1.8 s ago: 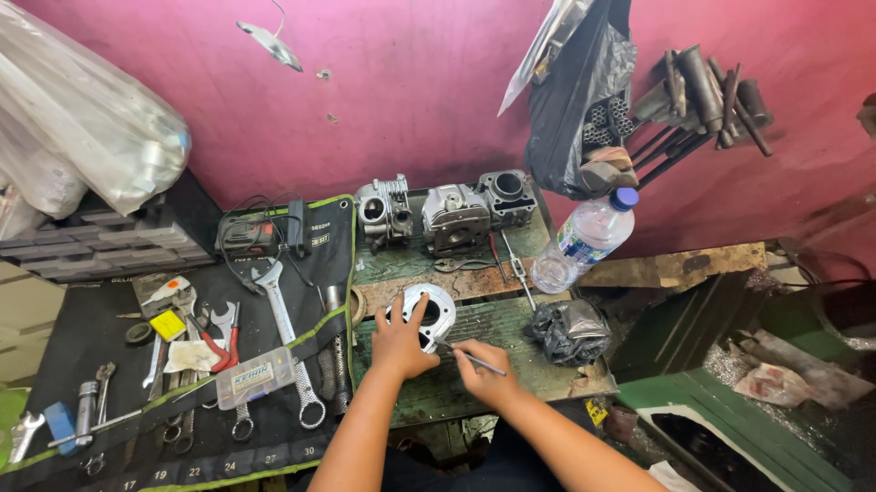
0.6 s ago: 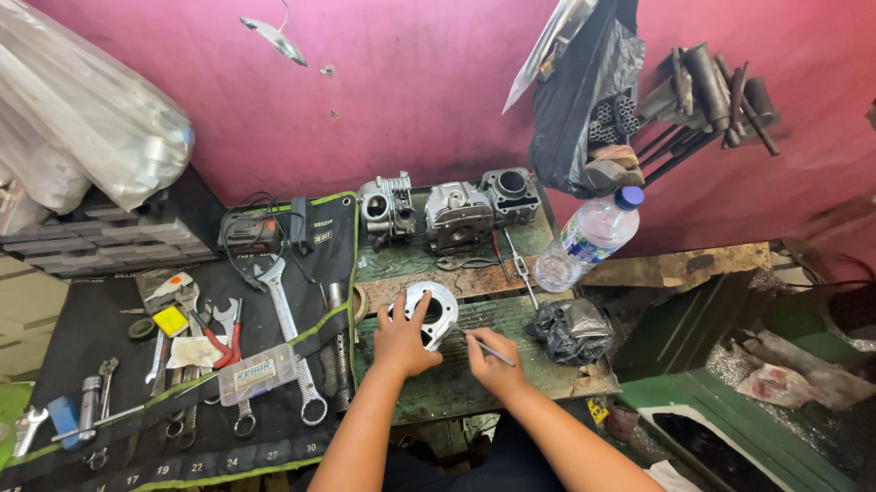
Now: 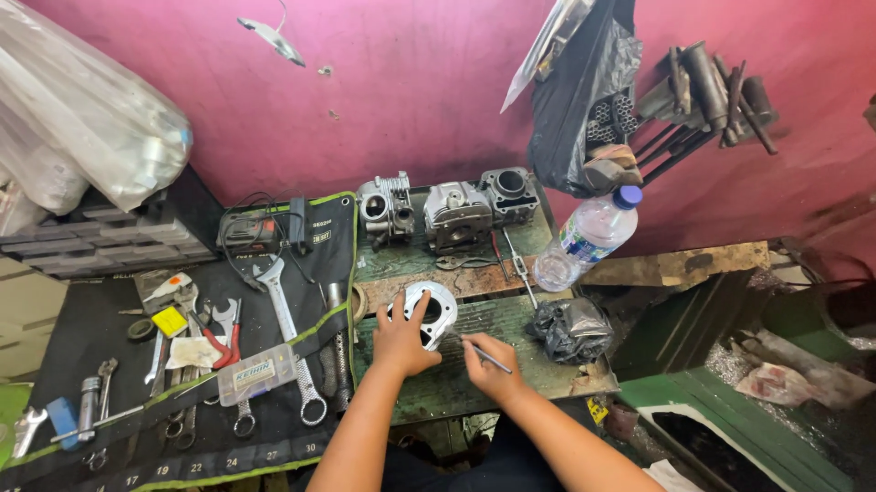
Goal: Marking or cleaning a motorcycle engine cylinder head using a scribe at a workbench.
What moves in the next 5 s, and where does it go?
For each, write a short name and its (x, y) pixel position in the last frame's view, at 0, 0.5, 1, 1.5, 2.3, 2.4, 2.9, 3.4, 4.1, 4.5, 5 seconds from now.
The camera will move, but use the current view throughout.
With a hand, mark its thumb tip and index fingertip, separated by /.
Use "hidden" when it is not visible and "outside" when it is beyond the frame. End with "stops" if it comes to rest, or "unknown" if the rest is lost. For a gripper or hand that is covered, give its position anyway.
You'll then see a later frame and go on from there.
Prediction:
thin metal scribe: (483, 354) (479, 358) (480, 355) (472, 362) (473, 359) (484, 346) (489, 340) (489, 336) (501, 319) (496, 323) (493, 339)
right hand: (467, 343)/(460, 342) (462, 345)/(455, 346) (463, 347)/(455, 345) (454, 352)/(447, 350) (455, 353)/(448, 352) (463, 341)/(458, 339) (472, 336)/(464, 333) (472, 332)/(466, 329) (479, 316)/(473, 314) (482, 315)/(475, 313) (474, 335)/(466, 331)

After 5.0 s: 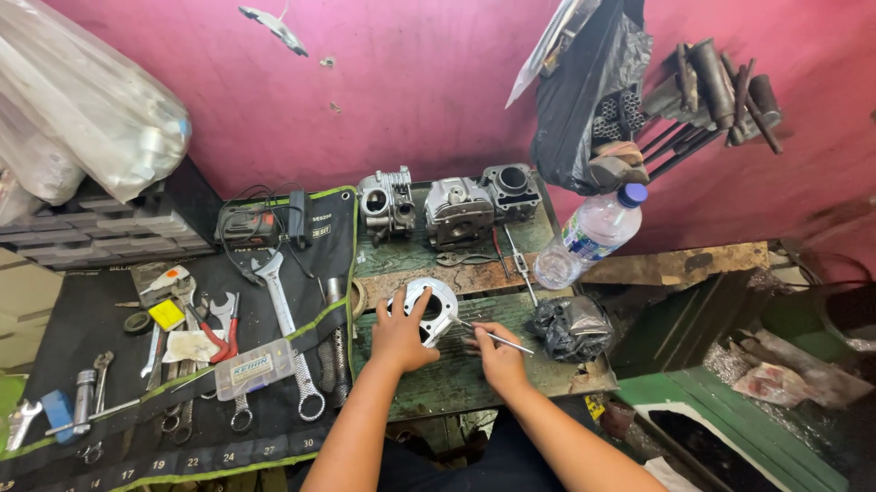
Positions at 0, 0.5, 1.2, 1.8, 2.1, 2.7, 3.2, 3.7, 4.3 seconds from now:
thin metal scribe: (493, 336) (480, 351) (469, 359) (469, 364) (470, 360) (471, 357) (481, 352) (480, 348) (484, 342)
left hand: (432, 354)/(427, 290) (433, 353)/(427, 290) (434, 354)/(426, 290) (448, 369)/(426, 289) (439, 366)/(426, 288) (426, 360)/(428, 290) (426, 361)/(428, 292) (397, 348)/(431, 295) (410, 351)/(434, 295)
right hand: (473, 332)/(466, 327) (467, 344)/(458, 340) (458, 353)/(449, 351) (455, 357)/(447, 354) (456, 354)/(448, 353) (454, 352)/(446, 351) (464, 347)/(455, 343) (463, 345)/(453, 343) (469, 338)/(461, 335)

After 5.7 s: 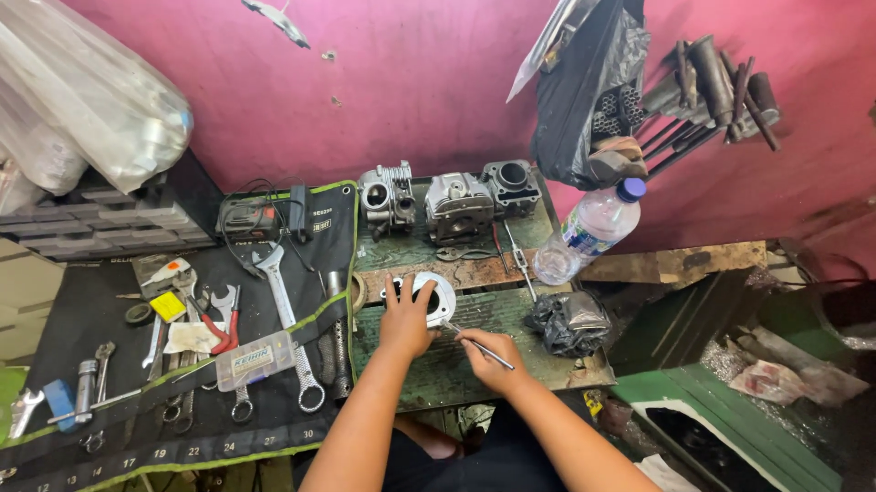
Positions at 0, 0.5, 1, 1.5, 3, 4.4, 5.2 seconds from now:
thin metal scribe: (478, 346) (478, 345) (482, 344) (475, 346) (476, 344) (480, 340) (488, 321)
right hand: (467, 342)/(457, 340) (464, 341)/(454, 337) (470, 337)/(461, 333) (464, 341)/(454, 338) (463, 341)/(454, 337) (465, 339)/(456, 334) (475, 320)/(466, 316)

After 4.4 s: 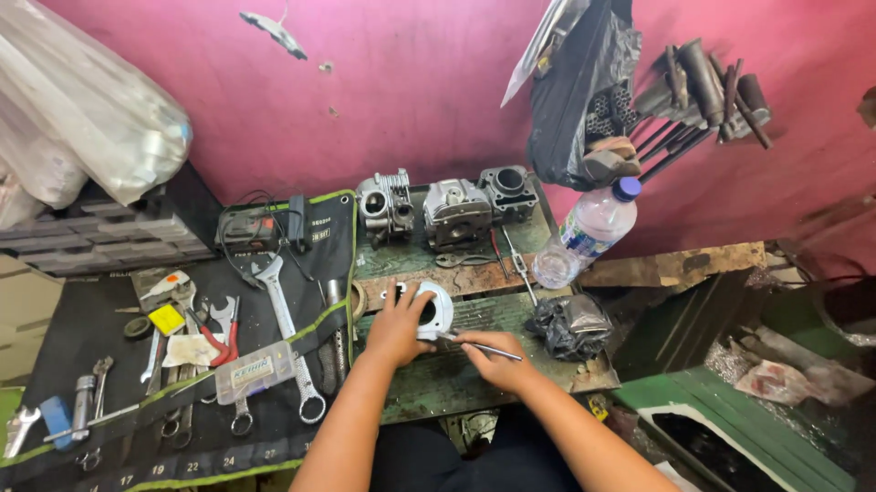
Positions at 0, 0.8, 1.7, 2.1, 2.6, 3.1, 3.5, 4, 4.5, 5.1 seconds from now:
thin metal scribe: (480, 346) (488, 327) (485, 344) (484, 348) (480, 358) (485, 356) (489, 349) (492, 342) (487, 352) (491, 344)
left hand: (432, 352)/(432, 295) (440, 351)/(437, 297) (437, 350)/(438, 298) (436, 349)/(438, 297) (436, 350)/(438, 297) (439, 350)/(437, 295) (440, 350)/(438, 296) (442, 350)/(437, 295) (445, 347)/(436, 294) (449, 344)/(431, 292)
right hand: (466, 345)/(457, 341) (476, 326)/(466, 322) (469, 341)/(460, 338) (466, 342)/(459, 341) (464, 351)/(456, 350) (465, 348)/(458, 345) (469, 342)/(462, 342) (473, 334)/(468, 333) stops

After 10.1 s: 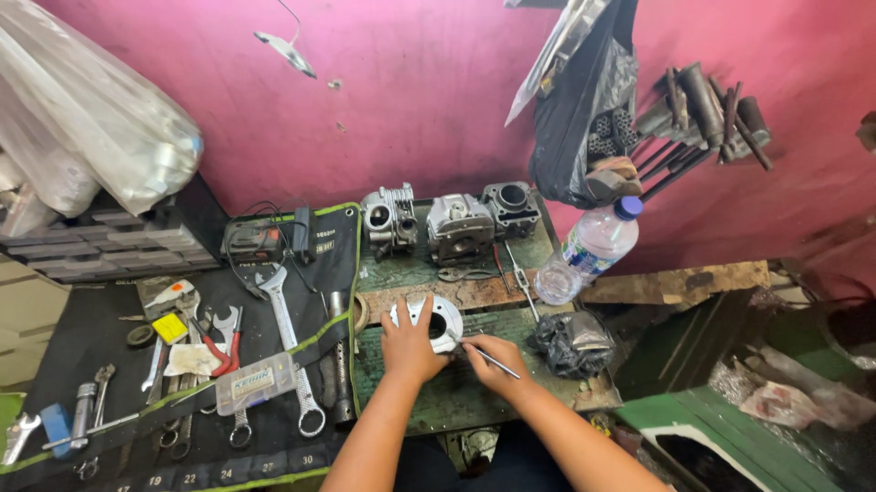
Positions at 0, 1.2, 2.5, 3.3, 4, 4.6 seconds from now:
thin metal scribe: (485, 355) (490, 357) (491, 337) (488, 347) stops
left hand: (451, 359)/(427, 298) (440, 366)/(437, 299) (439, 368)/(433, 302) (434, 370)/(435, 304) (432, 371)/(435, 305) (445, 367)/(431, 297)
right hand: (467, 344)/(459, 343) (469, 348)/(464, 344) (468, 331)/(461, 325) (468, 342)/(462, 340) stops

